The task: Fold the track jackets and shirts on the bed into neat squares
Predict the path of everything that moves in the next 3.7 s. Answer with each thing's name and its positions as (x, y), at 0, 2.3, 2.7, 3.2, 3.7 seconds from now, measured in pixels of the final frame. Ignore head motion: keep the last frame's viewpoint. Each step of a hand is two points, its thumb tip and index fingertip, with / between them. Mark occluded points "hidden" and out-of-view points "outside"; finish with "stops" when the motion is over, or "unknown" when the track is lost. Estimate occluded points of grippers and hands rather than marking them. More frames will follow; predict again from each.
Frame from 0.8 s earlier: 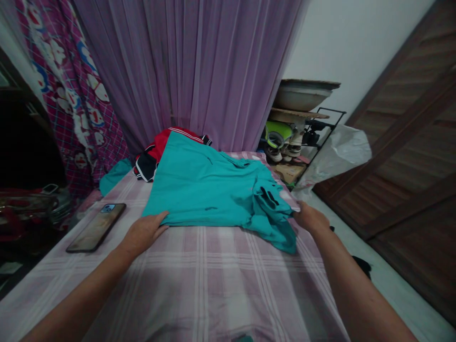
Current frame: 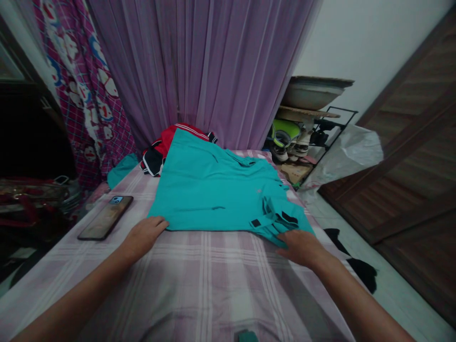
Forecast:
left hand: (159, 228)/(168, 227) (192, 207)/(192, 197) (192, 208)/(192, 198) (190, 212)/(189, 200) (191, 205)/(188, 194)
right hand: (279, 248)/(280, 245) (282, 175)/(284, 180) (285, 180)/(291, 181) (270, 164)/(274, 165) (259, 178)/(261, 171)

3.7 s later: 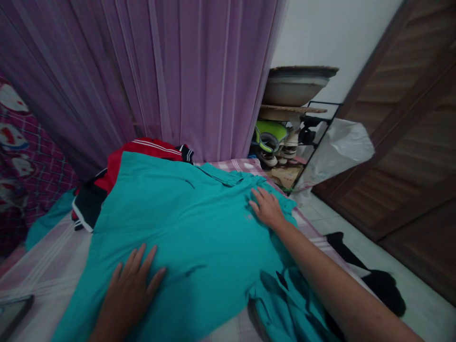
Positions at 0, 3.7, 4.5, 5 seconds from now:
turquoise track jacket: (194, 236) (202, 234) (207, 246) (207, 240)
left hand: (159, 272)/(154, 250) (65, 303)/(61, 283) (134, 303)/(142, 275) (163, 298)/(164, 271)
right hand: (253, 202)/(253, 191) (317, 241)/(307, 241) (266, 257)/(258, 239) (249, 260)/(246, 238)

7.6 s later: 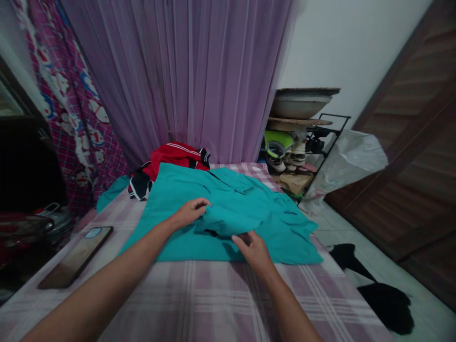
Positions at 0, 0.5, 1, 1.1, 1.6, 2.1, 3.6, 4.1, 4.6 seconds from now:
turquoise track jacket: (221, 214) (215, 216) (213, 220) (213, 220) (211, 223) (213, 223) (215, 223) (215, 218) (215, 216)
left hand: (208, 207)/(210, 207) (205, 255)/(204, 247) (181, 276)/(188, 258) (178, 275)/(186, 259) (174, 270)/(173, 264) (203, 292)/(206, 291) (163, 192)/(165, 186) (152, 224)/(150, 222) (167, 230)/(166, 217)
right hand: (234, 235)/(236, 236) (244, 254)/(249, 249) (211, 294)/(208, 287) (218, 293)/(210, 285) (215, 304)/(204, 287) (220, 309)/(213, 294) (267, 250)/(270, 232) (278, 247)/(272, 246) (231, 222)/(230, 212)

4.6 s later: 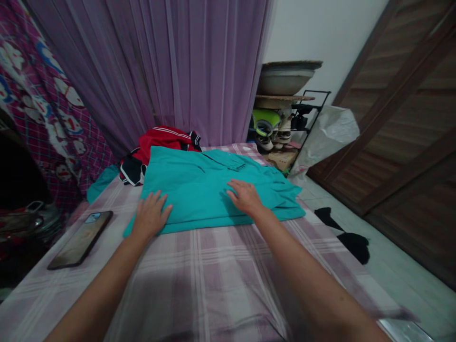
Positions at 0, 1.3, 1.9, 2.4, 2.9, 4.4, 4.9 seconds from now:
turquoise track jacket: (212, 190) (218, 191) (217, 202) (218, 203) (217, 205) (211, 207) (214, 209)
left hand: (168, 208)/(165, 197) (146, 231)/(161, 220) (137, 246)/(155, 239) (171, 216)/(173, 205) (175, 213)/(174, 210) (158, 162)/(155, 161) (151, 166)/(148, 170)
right hand: (228, 193)/(225, 185) (279, 216)/(264, 210) (286, 228)/(271, 226) (239, 209)/(237, 199) (244, 188)/(244, 181) (256, 169)/(259, 168) (247, 179)/(249, 174)

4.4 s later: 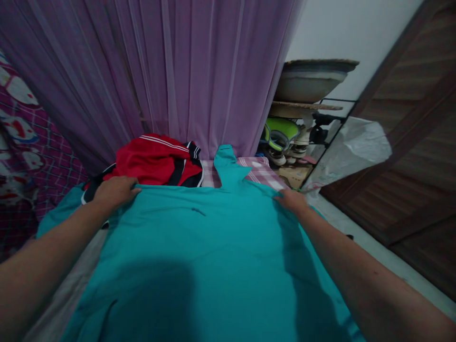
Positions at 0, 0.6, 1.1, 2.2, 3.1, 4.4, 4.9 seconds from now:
turquoise track jacket: (217, 261) (222, 266) (223, 263) (223, 291) (228, 286) (233, 285) (232, 294)
left hand: (141, 189)/(137, 186) (128, 198)/(126, 200) (129, 193)/(131, 189) (108, 244)/(112, 241) (173, 260)/(176, 239) (266, 213)/(260, 199) (182, 282)/(181, 256)
right hand: (276, 197)/(279, 195) (264, 211)/(265, 203) (264, 212)/(266, 203) (281, 200)/(279, 202) (282, 214)/(287, 210) (306, 281)/(295, 277) (295, 255)/(289, 231)

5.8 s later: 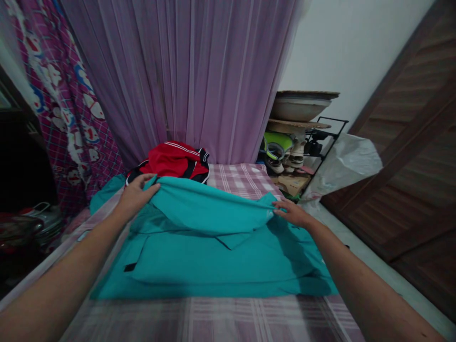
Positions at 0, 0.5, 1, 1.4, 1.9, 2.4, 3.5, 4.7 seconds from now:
turquoise track jacket: (217, 242) (220, 242) (225, 249) (214, 250) (211, 252) (215, 249) (229, 249) (215, 248)
left hand: (159, 184)/(156, 176) (160, 170)/(157, 162) (177, 213)/(180, 205) (187, 224)/(185, 211) (187, 224)/(185, 212) (188, 224)/(185, 211) (198, 229)/(193, 215) (174, 226)/(171, 213)
right hand: (273, 212)/(272, 214) (265, 197)/(270, 205) (224, 212)/(220, 205) (255, 215)/(258, 208) (262, 205)/(267, 200) (223, 221)/(225, 210) (223, 236)/(226, 223) (258, 211)/(263, 215)

